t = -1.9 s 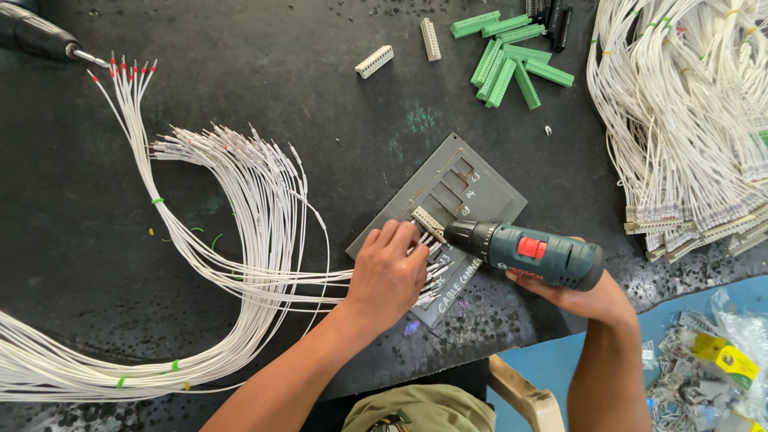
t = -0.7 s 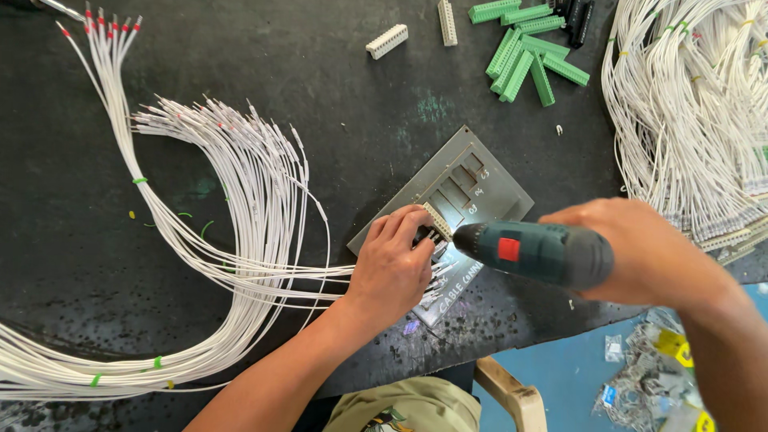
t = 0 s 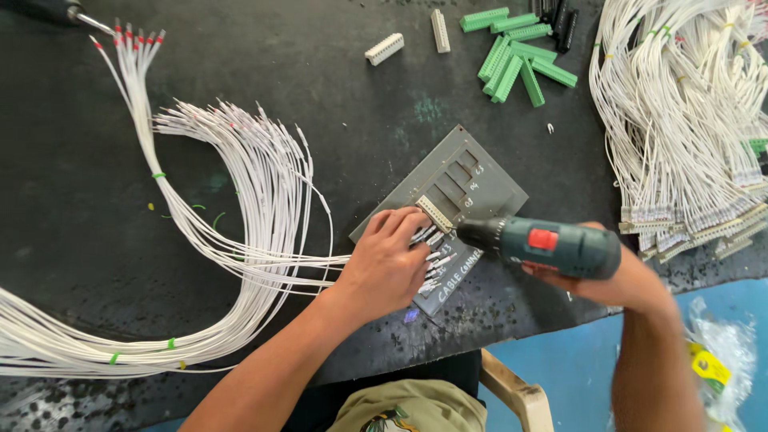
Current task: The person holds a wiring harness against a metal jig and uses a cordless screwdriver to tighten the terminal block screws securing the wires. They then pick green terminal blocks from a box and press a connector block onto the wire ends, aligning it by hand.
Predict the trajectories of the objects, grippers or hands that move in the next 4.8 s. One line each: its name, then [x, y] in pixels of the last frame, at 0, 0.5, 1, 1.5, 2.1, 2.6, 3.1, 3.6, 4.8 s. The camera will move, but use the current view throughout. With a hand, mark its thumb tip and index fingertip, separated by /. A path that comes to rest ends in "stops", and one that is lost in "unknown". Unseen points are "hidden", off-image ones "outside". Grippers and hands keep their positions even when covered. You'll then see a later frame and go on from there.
teal Bosch cordless screwdriver: [540, 244] [536, 251] [543, 253] [545, 256] [554, 260] [558, 261] [560, 258] [547, 248] [477, 191]
white wiring harness with red tips: [216, 248] [217, 249] [219, 250] [216, 252] [220, 254] [221, 254] [223, 254] [229, 248] [233, 240]
left hand: [424, 264]/[420, 256] [422, 257]/[414, 251] [428, 254]/[423, 253] [401, 250]/[404, 243] [402, 244]/[399, 249] [398, 243]/[397, 248] [402, 238]/[403, 240] stops
right hand: [535, 282]/[526, 261] [523, 281]/[524, 258] [527, 281]/[529, 255] [529, 284]/[533, 256] [533, 285]/[541, 253] [536, 286]/[543, 257] [539, 286]/[542, 258] [527, 283]/[529, 260] [493, 224]/[501, 201]

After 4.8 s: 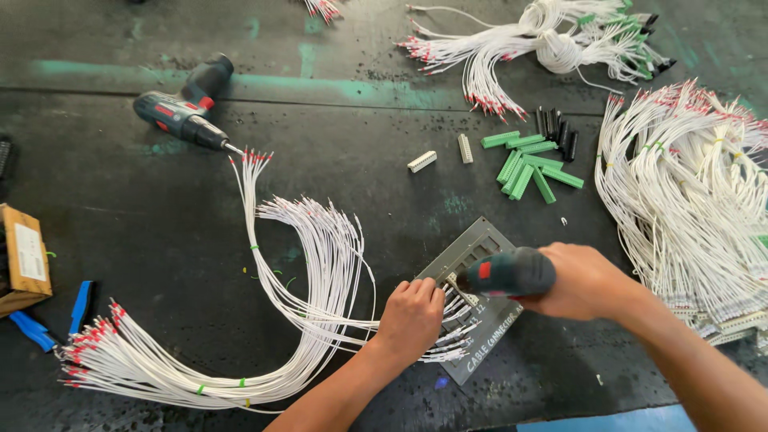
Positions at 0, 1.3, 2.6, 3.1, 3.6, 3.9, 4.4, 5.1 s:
teal Bosch cordless screwdriver: [504, 274] [531, 294] [538, 319] [541, 318] [562, 324] [566, 327] stops
left hand: [436, 312]/[436, 312] [458, 337]/[450, 327] [442, 337]/[436, 334] [438, 326]/[430, 325] [447, 326]/[439, 329] [451, 331]/[446, 331] [449, 331]/[451, 332] [453, 325]/[452, 327]
right hand: [521, 305]/[527, 283] [523, 322]/[527, 312] [529, 348]/[530, 330] [531, 345]/[535, 329] [547, 350]/[549, 327] [547, 351]/[551, 330] [546, 355]/[550, 335] [549, 361]/[547, 343]

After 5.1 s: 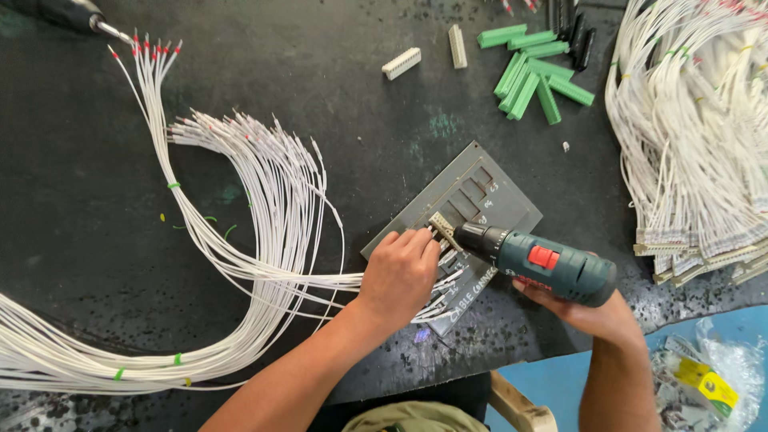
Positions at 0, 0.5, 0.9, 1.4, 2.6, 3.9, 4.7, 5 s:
teal Bosch cordless screwdriver: [540, 263] [559, 275] [551, 269] [518, 248] [535, 263] [527, 222] [516, 249] [529, 268]
white wiring harness with red tips: [233, 260] [236, 261] [236, 264] [230, 266] [225, 267] [236, 231] [224, 250] [226, 259]
left hand: [430, 263]/[429, 265] [429, 265]/[431, 266] [433, 267]/[433, 268] [426, 269]/[426, 270] [423, 272]/[427, 264] [443, 238]/[436, 237] [418, 253]/[424, 240] [406, 252]/[405, 250]
right hand: [524, 293]/[524, 275] [542, 307]/[546, 288] [562, 306]/[545, 268] [552, 281]/[546, 252] [526, 293]/[524, 275] [515, 252]/[518, 228] [508, 278]/[512, 257] [514, 291]/[519, 269]

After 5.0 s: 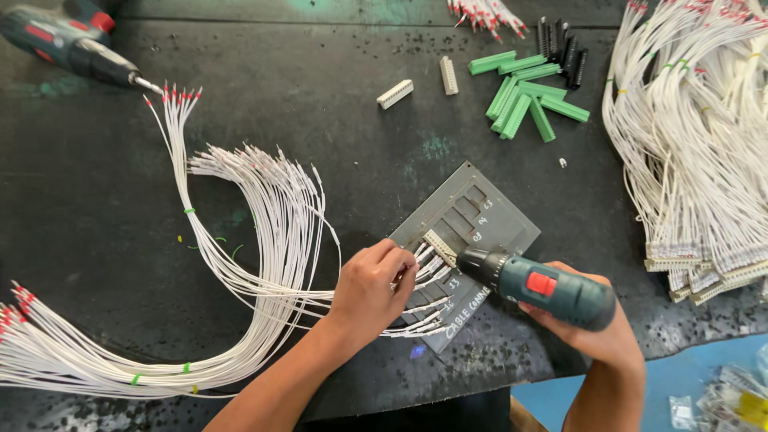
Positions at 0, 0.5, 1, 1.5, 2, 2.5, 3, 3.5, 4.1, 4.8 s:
teal Bosch cordless screwdriver: [539, 287] [559, 305] [565, 311] [570, 311] [578, 295] [539, 266] [534, 251] [571, 253] [653, 303] [603, 301]
white wiring harness with red tips: [240, 278] [244, 290] [244, 291] [248, 291] [255, 288] [253, 289] [247, 278] [253, 272] stops
left hand: [410, 271]/[408, 269] [422, 284]/[411, 290] [425, 285]/[414, 294] [427, 283]/[421, 289] [435, 282]/[430, 285] [434, 284]/[429, 288] [429, 271]/[420, 277] [430, 266]/[421, 271] [455, 275]/[454, 262] [447, 281]/[447, 275]
right hand: [525, 311]/[528, 288] [544, 324]/[541, 295] [545, 326]/[543, 296] [552, 341]/[551, 316] [565, 330]/[562, 306] [584, 292]/[543, 243] [538, 291]/[528, 266] [587, 281]/[582, 244] [610, 331]/[588, 306] [586, 344]/[551, 325]

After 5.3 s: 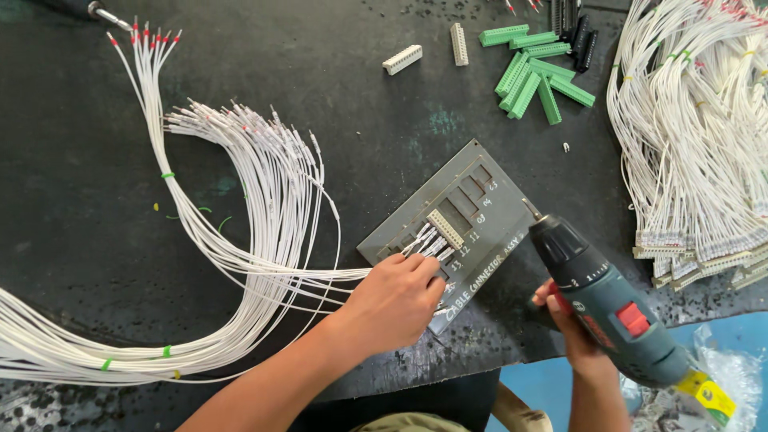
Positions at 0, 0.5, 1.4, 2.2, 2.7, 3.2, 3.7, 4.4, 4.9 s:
teal Bosch cordless screwdriver: [610, 306] [633, 332] [647, 331] [656, 334] [635, 312] [564, 282] [554, 257] [528, 232] [538, 251]
left hand: [424, 301]/[420, 297] [427, 298]/[420, 297] [417, 270]/[409, 272] [415, 266]/[411, 272] [421, 270]/[420, 269] [430, 264]/[428, 264] [430, 263]/[429, 265] [424, 273]/[423, 268] [428, 313]/[424, 305]
right hand: [550, 296]/[552, 281] [568, 317]/[574, 285] [581, 320]/[583, 290] [588, 322]/[589, 292] [571, 303]/[571, 274] [543, 315]/[541, 296] [548, 302]/[539, 274] [536, 274]/[533, 247] [522, 285]/[528, 263]

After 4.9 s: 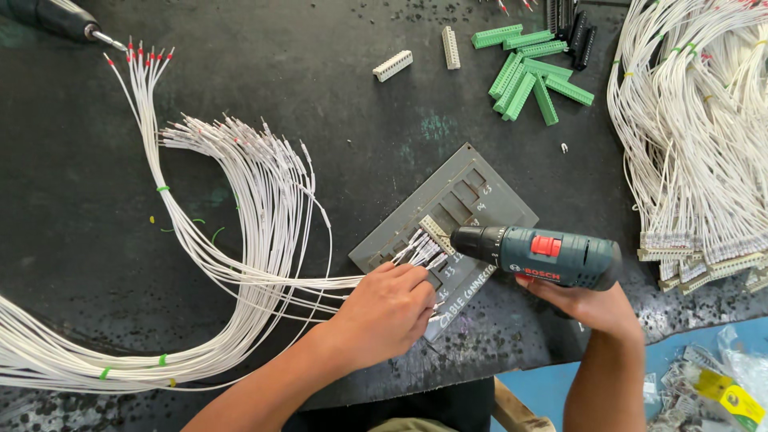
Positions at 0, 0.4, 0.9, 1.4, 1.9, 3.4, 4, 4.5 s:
teal Bosch cordless screwdriver: [542, 253] [539, 263] [535, 268] [536, 269] [536, 268] [551, 265] [548, 257] [537, 242]
white wiring harness with red tips: [222, 264] [220, 268] [220, 268] [219, 268] [219, 268] [232, 265] stops
left hand: [428, 319]/[423, 310] [430, 319]/[425, 310] [419, 293]/[410, 290] [399, 293]/[404, 281] [401, 283]/[401, 283] [409, 256]/[410, 258] [413, 257]/[415, 258] [416, 260]/[416, 260]
right hand: [527, 288]/[533, 265] [523, 295]/[527, 273] [519, 294]/[526, 271] [521, 296]/[527, 272] [522, 294]/[527, 271] [536, 299]/[536, 279] [532, 292]/[534, 267] [534, 278]/[537, 251]

